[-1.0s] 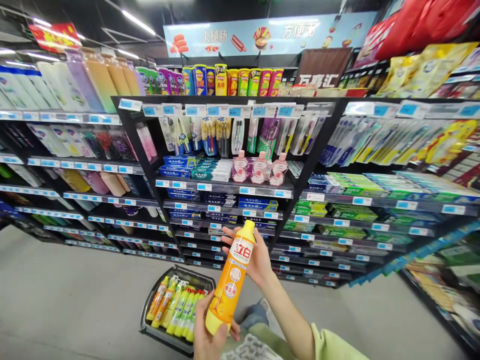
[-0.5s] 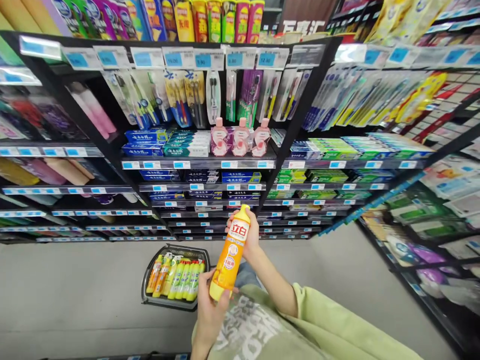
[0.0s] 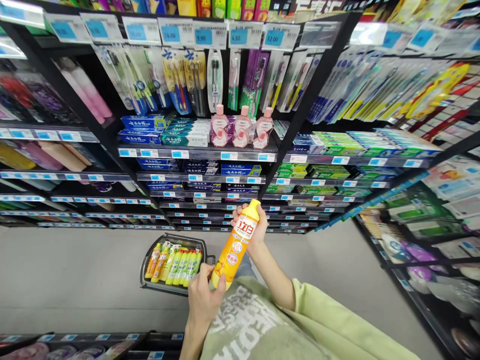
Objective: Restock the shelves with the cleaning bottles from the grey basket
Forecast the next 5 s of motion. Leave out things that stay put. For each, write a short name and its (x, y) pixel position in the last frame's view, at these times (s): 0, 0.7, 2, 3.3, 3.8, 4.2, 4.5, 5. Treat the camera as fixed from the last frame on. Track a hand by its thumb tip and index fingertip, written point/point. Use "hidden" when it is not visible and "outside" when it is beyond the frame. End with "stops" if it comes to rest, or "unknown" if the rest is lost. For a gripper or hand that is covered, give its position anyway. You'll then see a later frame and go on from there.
orange dish soap bottle with yellow cap: (236, 245) (237, 246) (233, 255) stops
left hand: (221, 272)/(216, 273) (238, 288)/(220, 267) (250, 299)/(227, 300) (250, 297)/(227, 300) (250, 299)/(227, 298) (246, 294)/(227, 293) (247, 294)/(228, 294) (246, 294)/(226, 297)
right hand: (256, 203)/(247, 208) (253, 202)/(244, 207) (228, 208)/(220, 217) (227, 209)/(220, 219) (228, 207)/(222, 217) (234, 204)/(226, 214) stops

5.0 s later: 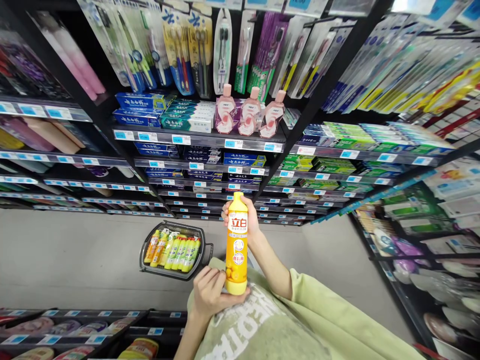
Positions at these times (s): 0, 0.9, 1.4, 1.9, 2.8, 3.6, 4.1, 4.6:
orange dish soap bottle with yellow cap: (237, 245) (230, 236) (228, 237) (222, 236) (229, 235) (223, 235) (208, 240) (209, 235)
left hand: (248, 285)/(228, 288) (228, 263)/(217, 262) (230, 265)/(215, 266) (213, 268)/(223, 280) unknown
right hand: (238, 195)/(230, 206) (242, 194)/(234, 200) (240, 194)/(231, 201) (235, 206)/(223, 201) (234, 204)/(231, 202) (228, 202)/(225, 203) (209, 209)/(205, 207) (198, 235)/(201, 223)

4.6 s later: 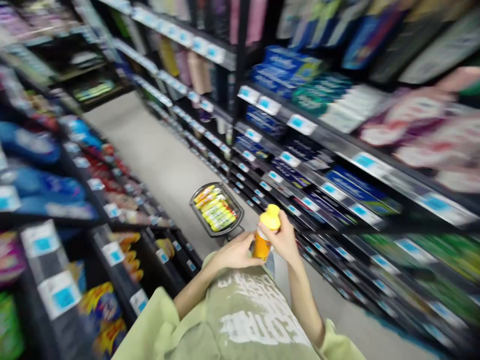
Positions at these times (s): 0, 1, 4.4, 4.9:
orange dish soap bottle with yellow cap: (265, 233) (202, 241) (203, 190) (203, 191)
left hand: (265, 262)/(263, 236) (209, 245)/(202, 237) (207, 198)/(205, 197) (214, 208)/(215, 205)
right hand: (257, 224)/(264, 216) (230, 245)/(229, 235) unknown

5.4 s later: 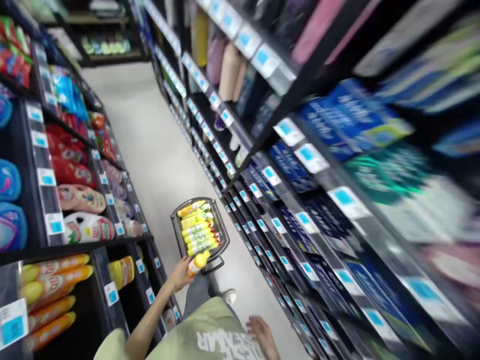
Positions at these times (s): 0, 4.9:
orange dish soap bottle with yellow cap: (198, 263) outside
left hand: (196, 274)/(196, 262) (277, 335)/outside

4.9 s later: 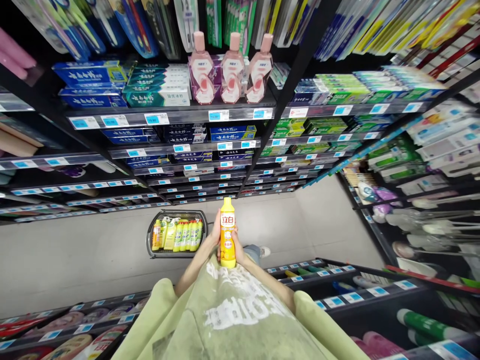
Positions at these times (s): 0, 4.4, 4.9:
left hand: (219, 207)/(234, 222) (218, 209)/(232, 220) (218, 212)/(221, 214)

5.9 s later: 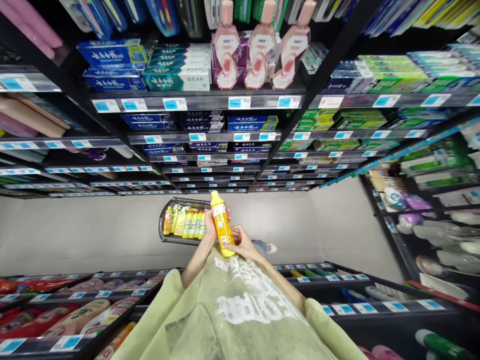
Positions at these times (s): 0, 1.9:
right hand: (224, 248)/(231, 233) (232, 243)/(229, 234)

